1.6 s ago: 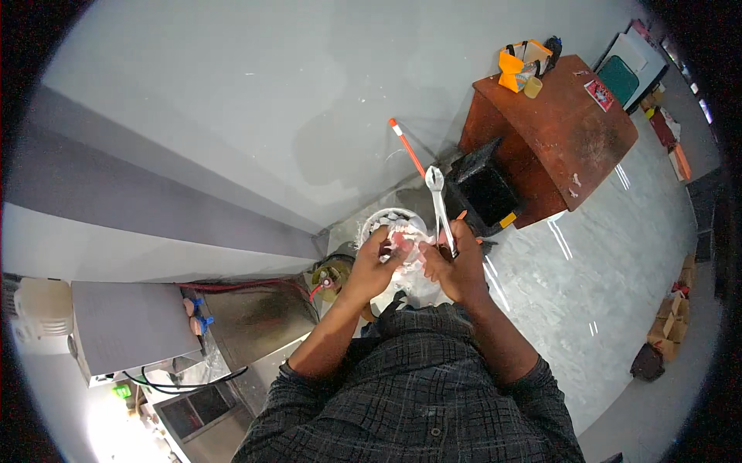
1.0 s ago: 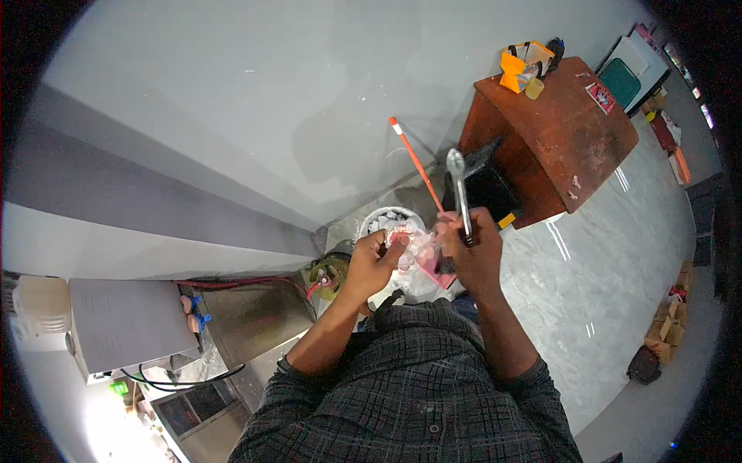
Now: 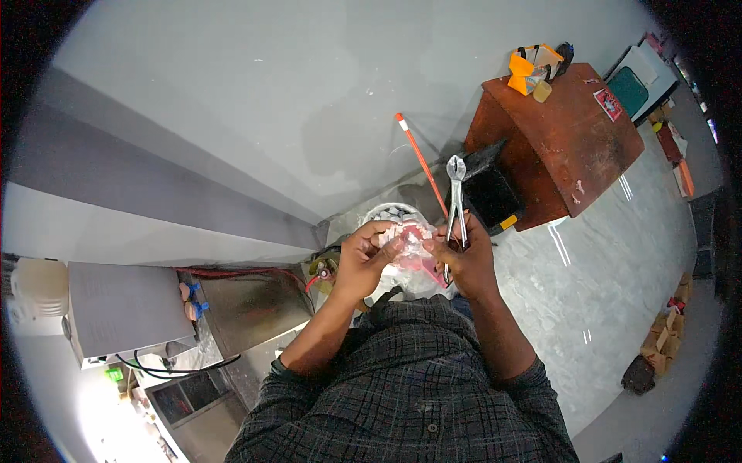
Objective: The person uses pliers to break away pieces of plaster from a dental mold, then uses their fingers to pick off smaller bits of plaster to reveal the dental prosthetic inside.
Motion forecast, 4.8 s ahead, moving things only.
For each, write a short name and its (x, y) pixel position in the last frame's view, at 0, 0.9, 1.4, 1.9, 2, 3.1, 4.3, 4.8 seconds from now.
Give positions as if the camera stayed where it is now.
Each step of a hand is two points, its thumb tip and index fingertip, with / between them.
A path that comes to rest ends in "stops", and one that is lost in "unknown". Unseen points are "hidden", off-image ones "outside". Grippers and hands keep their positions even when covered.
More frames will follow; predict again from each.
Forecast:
metal pliers: (456, 206) (427, 224) (439, 231) (438, 243) (440, 245) (465, 236) (451, 226) (477, 216)
pink dental prosthetic with plaster: (409, 240) (407, 263) (408, 257) (419, 266) (420, 265) (424, 257) (427, 247) (441, 222)
left hand: (398, 243)/(398, 228) (404, 254)/(407, 246) (403, 261)/(400, 256) (397, 271)/(404, 270) (396, 272)/(403, 270) (408, 259)/(412, 249) (408, 260)/(416, 251) (398, 225)/(395, 211)
right hand: (427, 245)/(445, 232) (413, 266)/(434, 257) (416, 269)/(440, 264) (413, 278)/(436, 274) (414, 278)/(436, 274) (420, 266)/(439, 265) (430, 246)/(438, 243) (447, 226)/(458, 230)

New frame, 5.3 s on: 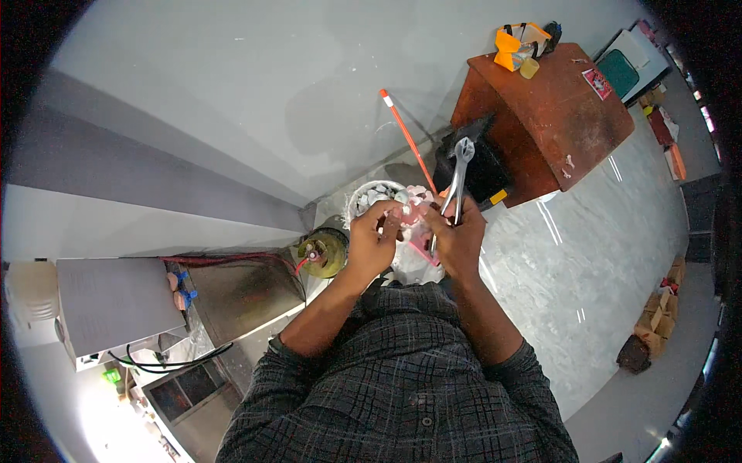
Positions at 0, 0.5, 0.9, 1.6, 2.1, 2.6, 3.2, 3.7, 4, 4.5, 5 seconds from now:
metal pliers: (458, 183) (427, 218) (438, 186) (406, 217) (395, 270) (395, 261) (392, 262) (390, 239) (397, 237) (403, 238) (400, 248)
pink dental prosthetic with plaster: (414, 207) (412, 228) (406, 231) (349, 202) (346, 215) (351, 213) (347, 213) (347, 205) (355, 205) (347, 198) (340, 194)
left hand: (400, 212)/(403, 208) (406, 220)/(407, 221) (405, 227)/(406, 228) (327, 195)/(349, 195) (332, 216)/(343, 208) (336, 212)/(349, 204) (334, 216)/(346, 208) (341, 206)/(349, 197) (339, 197)/(353, 194) (354, 201)/(347, 183) (353, 208)/(331, 176)
right hand: (422, 209)/(442, 213) (421, 224)/(441, 230) (416, 222)/(437, 218) (413, 243)/(415, 241) (411, 295)/(405, 286) (408, 288)/(407, 289) (401, 289)/(401, 285) (401, 271)/(411, 259) (410, 263)/(415, 246) (415, 263)/(416, 253) (415, 272)/(402, 265)

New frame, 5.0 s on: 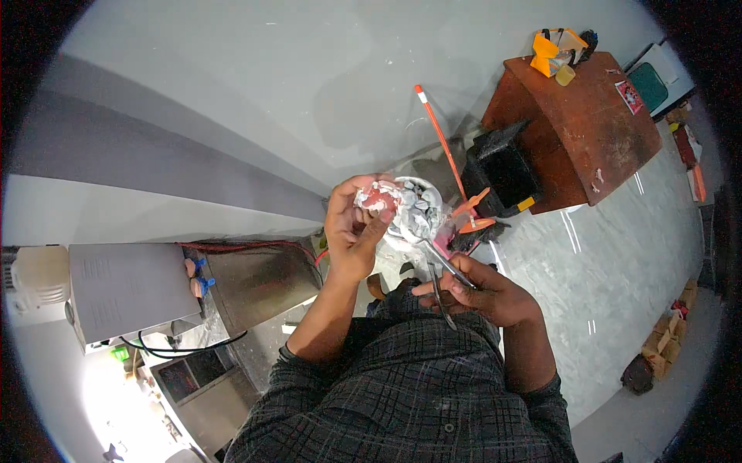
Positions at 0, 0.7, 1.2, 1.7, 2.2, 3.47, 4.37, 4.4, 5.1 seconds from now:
metal pliers: (435, 258) (434, 262) (429, 250) (428, 250) (421, 240) (436, 250) (432, 281) (432, 282) (438, 292)
pink dental prosthetic with plaster: (378, 198) (375, 200) (376, 201) (377, 200) (379, 203) (367, 208) (384, 242) stops
left hand: (390, 213)/(370, 178) (382, 213)/(371, 179) (379, 203)/(369, 181) (385, 205)/(371, 181) (386, 209)/(374, 188) (369, 202)/(368, 192) (383, 243)/(384, 241) stops
right hand: (448, 284)/(434, 274) (450, 286)/(448, 291) (441, 282)/(441, 273) (436, 278)/(441, 267) (436, 276)/(440, 256) (443, 278)/(447, 268) (449, 301)/(447, 311) (450, 302)/(448, 312) (453, 309)/(446, 316)

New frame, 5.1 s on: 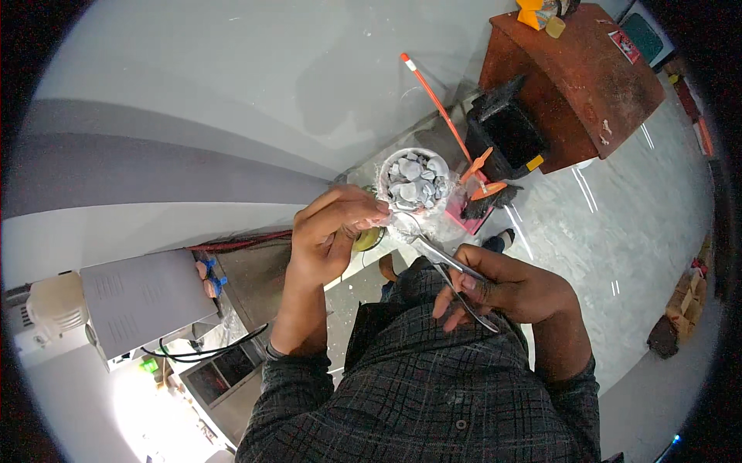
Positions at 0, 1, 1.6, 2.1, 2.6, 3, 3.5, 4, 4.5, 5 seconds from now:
metal pliers: (441, 262) (445, 210) (439, 228) (439, 224) (437, 226) (440, 223) (451, 222) (458, 196) (459, 244) (445, 261)
pink dental prosthetic with plaster: (377, 219) (363, 172) (386, 183) (393, 188) (391, 191) (396, 192) (396, 208) (421, 268) (379, 235) (383, 243)
left hand: (370, 216)/(377, 212) (363, 162)/(363, 153) (387, 186)/(386, 168) (388, 193)/(391, 181) (396, 199)/(390, 174) (384, 198)/(395, 177) (372, 214)/(393, 196) (406, 262)/(429, 267) (365, 224)/(375, 221) (377, 234)/(376, 232)
right hand: (459, 279)/(453, 287) (462, 253)/(454, 244) (460, 246)/(447, 261) (455, 243)/(453, 259) (449, 244)/(438, 249) (446, 253)/(457, 247) (454, 260)/(470, 249) (441, 270)/(467, 242) (472, 271)/(472, 262) (471, 290)/(472, 271)

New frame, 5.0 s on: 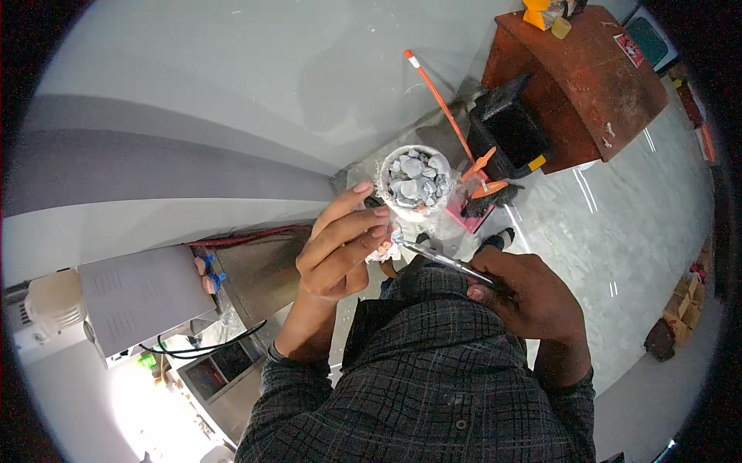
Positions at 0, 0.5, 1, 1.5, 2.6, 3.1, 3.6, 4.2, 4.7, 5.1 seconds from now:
metal pliers: (449, 263) (455, 233) (456, 181) (467, 171) (458, 252) (454, 247) (455, 246) (454, 245) (450, 245) (451, 237)
pink dental prosthetic with plaster: (386, 244) (386, 224) (423, 254) (405, 236) (396, 204) (399, 206) (402, 210) (391, 208) (393, 217) (397, 208)
left hand: (381, 235)/(380, 233) (376, 220)/(381, 214) (408, 250)/(413, 246) (408, 239)/(410, 224) (378, 211)/(392, 181) (376, 216)/(396, 186) (381, 224)/(403, 191) (392, 221)/(398, 192) (398, 225)/(402, 196) (397, 216)/(398, 194)
right hand: (473, 293)/(475, 274) (482, 271)/(487, 251) (441, 240)/(452, 223) (459, 231)/(468, 203) (484, 294)/(467, 271) (480, 294)/(469, 272) (478, 286)/(472, 268) (481, 290)/(473, 276) (473, 292)/(466, 277) (475, 284)/(470, 272)

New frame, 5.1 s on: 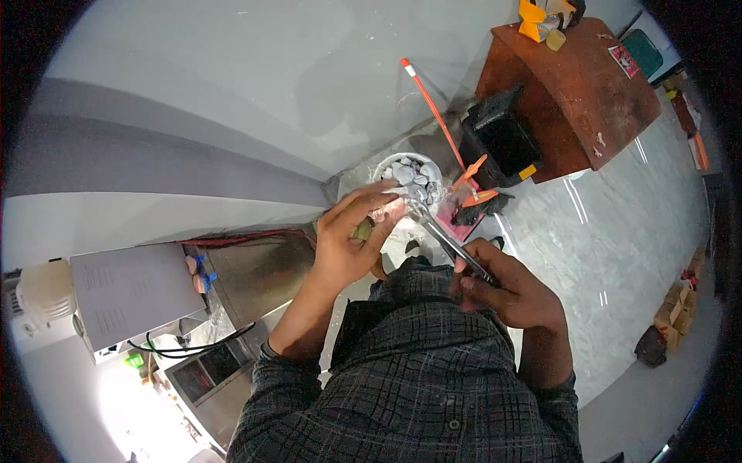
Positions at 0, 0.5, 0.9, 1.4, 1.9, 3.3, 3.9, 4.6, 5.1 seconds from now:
metal pliers: (442, 237) (442, 248) (438, 252) (439, 246) (432, 248) (441, 241) (442, 236) (434, 227) (431, 226)
pink dental prosthetic with plaster: (390, 208) (377, 208) (384, 209) (385, 206) (377, 197) (383, 201) (380, 189) stops
left hand: (389, 216)/(391, 194) (392, 217)/(391, 199) (374, 220)/(390, 201) (370, 216)/(391, 196) (364, 223)/(387, 199) (372, 210)/(395, 191) (383, 202)/(385, 183) (386, 199)/(389, 182) (376, 206)/(380, 191)
right hand: (465, 283)/(460, 272) (462, 290)/(452, 277) (462, 294)/(453, 282) (461, 282)/(460, 274) (458, 290)/(449, 278) (458, 276)/(453, 263) (464, 278)/(456, 267) (456, 271)/(445, 260) (451, 261)/(450, 250)

